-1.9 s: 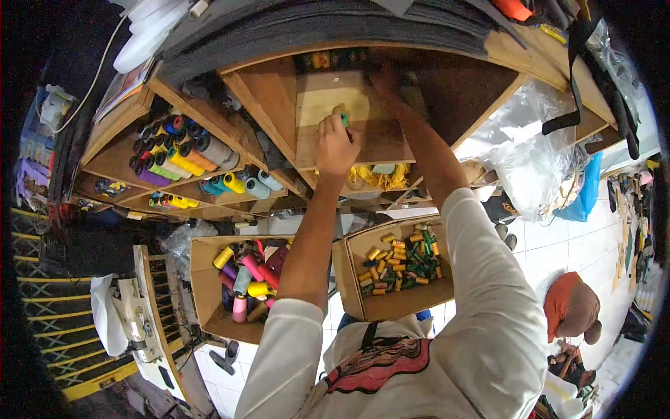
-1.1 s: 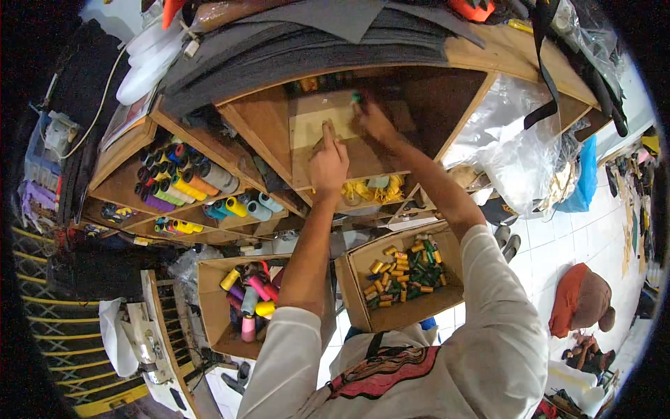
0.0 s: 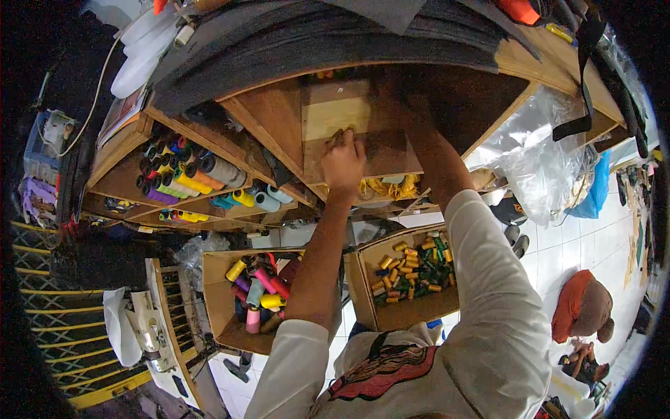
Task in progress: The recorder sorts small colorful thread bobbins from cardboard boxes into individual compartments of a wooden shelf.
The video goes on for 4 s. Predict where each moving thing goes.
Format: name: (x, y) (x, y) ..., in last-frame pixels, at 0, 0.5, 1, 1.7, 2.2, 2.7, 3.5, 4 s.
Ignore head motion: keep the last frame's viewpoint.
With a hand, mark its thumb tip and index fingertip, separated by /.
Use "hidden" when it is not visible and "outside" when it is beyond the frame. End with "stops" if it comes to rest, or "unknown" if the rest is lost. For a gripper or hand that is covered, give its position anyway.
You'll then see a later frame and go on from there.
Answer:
left hand: (358, 138)/(349, 127) (360, 136)/(351, 127) (367, 132)/(357, 121) (345, 138)/(343, 127) (400, 280)/(395, 272) (418, 276)/(407, 259) (402, 246)/(398, 241) (424, 253)/(417, 251)
right hand: (378, 65)/(385, 55) (379, 65)/(384, 55) (385, 68)/(388, 57) (474, 269)/(477, 266) (477, 286)/(478, 274) (469, 306)/(469, 293) (484, 302)/(478, 292) (489, 295)/(485, 288)

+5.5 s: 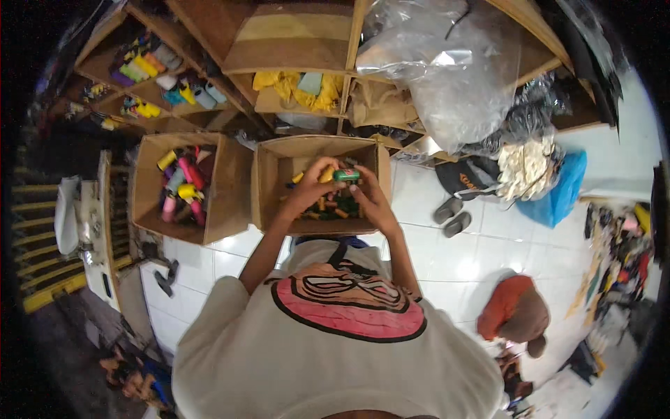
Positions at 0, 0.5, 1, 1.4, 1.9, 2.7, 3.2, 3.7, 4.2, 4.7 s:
small green thread bobbin: (347, 176) (350, 156) (319, 151) (306, 153) (297, 152) (315, 66) (387, 17) hidden hidden hidden
small yellow thread bobbin: (327, 175) (317, 157) (296, 153) (281, 155) (272, 156) (288, 38) (302, 33) (280, 41) stops
left hand: (342, 179)/(336, 165) (335, 159)/(337, 136) (314, 148)/(321, 136) (296, 148)/(308, 140) (274, 149)/(293, 138) (292, 39)/(286, 32) (301, 39)/(288, 30) (280, 45)/(270, 39) stops
right hand: (354, 182)/(354, 165) (352, 164)/(359, 147) (320, 160)/(330, 147) (306, 159)/(312, 155) (293, 162)/(302, 147) (306, 73)/(318, 67) (379, 7)/(387, 5) (343, 0)/outside outside (347, 0)/outside

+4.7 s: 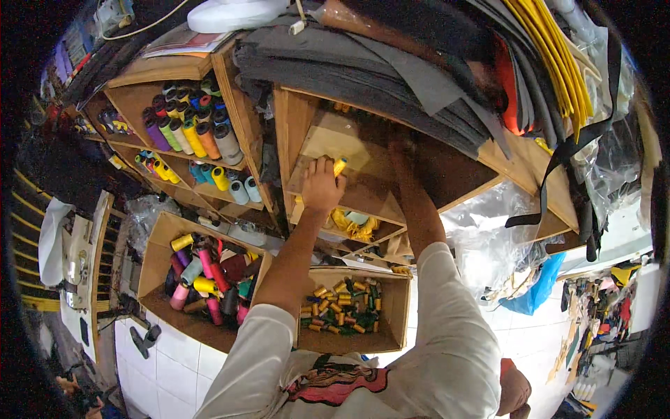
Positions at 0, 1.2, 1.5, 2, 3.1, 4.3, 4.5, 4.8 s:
small yellow thread bobbin: (339, 167) (386, 140) (379, 139) (379, 134) (379, 120) hidden hidden hidden
left hand: (340, 173)/(328, 161) (349, 162)/(334, 152) (333, 177)/(320, 167) (346, 171)/(335, 166) (321, 169)/(312, 167) (328, 317)/(321, 317) (322, 323)/(317, 320) (329, 303)/(330, 300)
right hand: (391, 121)/(401, 117) (390, 132)/(386, 134) (374, 136)/(379, 144) (404, 129)/(405, 132) (367, 160)/(372, 155) (425, 332)/(426, 329) (426, 327)/(427, 322) (442, 319)/(442, 315)

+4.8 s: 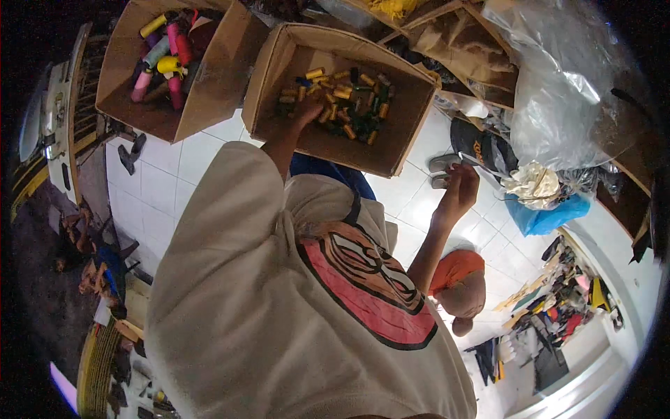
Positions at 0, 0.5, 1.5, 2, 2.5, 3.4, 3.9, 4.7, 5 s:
small yellow thread bobbin: hidden hidden hidden hidden hidden (322, 75) (328, 101) (307, 90) (324, 58)
small yellow thread bobbin: hidden hidden hidden hidden hidden (313, 101) (299, 116) (279, 102) (285, 88)
left hand: (324, 98)/(328, 96) (325, 98)/(330, 85) (335, 101)/(329, 92) (349, 103)/(343, 98) (347, 90)/(349, 87) (318, 80)/(325, 86) (321, 97)/(321, 111) (287, 68)/(298, 80) (296, 54)/(309, 64)
right hand: (457, 167)/(460, 161) (432, 170)/(432, 161) (411, 162)/(407, 152) (415, 158)/(411, 150) (420, 160)/(417, 150) (356, 105)/(359, 89) (315, 113)/(328, 74) (299, 100)/(309, 69) (306, 70)/(324, 44)

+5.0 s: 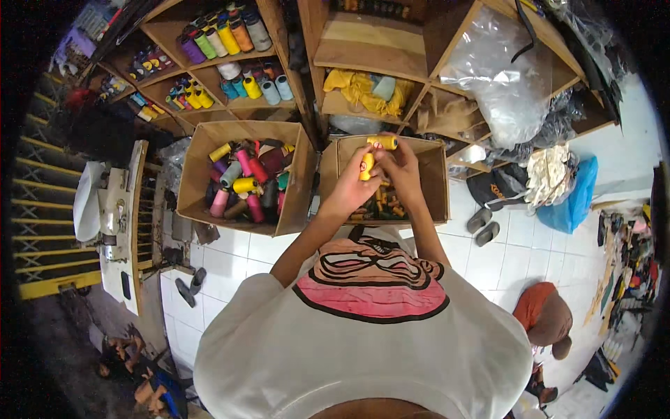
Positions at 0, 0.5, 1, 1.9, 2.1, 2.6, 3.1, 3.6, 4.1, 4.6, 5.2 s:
small yellow thread bobbin: (383, 141) (395, 92) (408, 36) hidden hidden hidden hidden hidden (409, 11) stops
small yellow thread bobbin: (366, 166) (371, 142) hidden hidden hidden hidden hidden hidden (370, 59) (374, 50) hidden
left hand: (368, 143)/(376, 147) (379, 118)/(387, 126) (380, 53)/(376, 51) (377, 61)/(374, 55) (377, 62)/(375, 55) (376, 62)/(374, 56) (377, 62)/(375, 58) (378, 60)/(374, 58) (378, 59)/(373, 50) (380, 63)/(371, 47) (393, 61)/(381, 44)
right hand: (378, 149)/(379, 135) (393, 96)/(398, 88) (409, 30)/(413, 30) (406, 16)/(411, 17) (407, 15)/(412, 17) (407, 15)/(412, 16) (406, 16)/(411, 18) (406, 16)/(410, 18) (378, 34)/(380, 34) (373, 52)/(365, 41) (418, 14)/(421, 11)

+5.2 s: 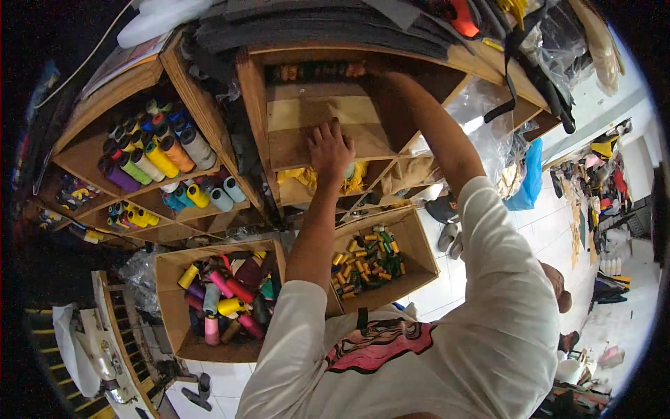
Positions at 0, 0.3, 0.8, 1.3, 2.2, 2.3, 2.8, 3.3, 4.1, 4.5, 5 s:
left hand: (347, 136)/(331, 117) (346, 135)/(333, 121) (348, 139)/(336, 125) (349, 138)/(337, 124) (346, 139)/(335, 127) (347, 140)/(336, 128) (347, 140)/(336, 127) (346, 139)/(335, 128) (343, 146)/(327, 131) stops
right hand: (361, 68)/(362, 62) (366, 65)/(367, 60) (364, 67)/(366, 62) (365, 65)/(367, 60) (358, 62)/(361, 57) (360, 63)/(363, 58) (362, 62)/(365, 58) (362, 63)/(365, 58) (348, 99)/(353, 95) (348, 97)/(353, 90) (344, 95)/(348, 88)

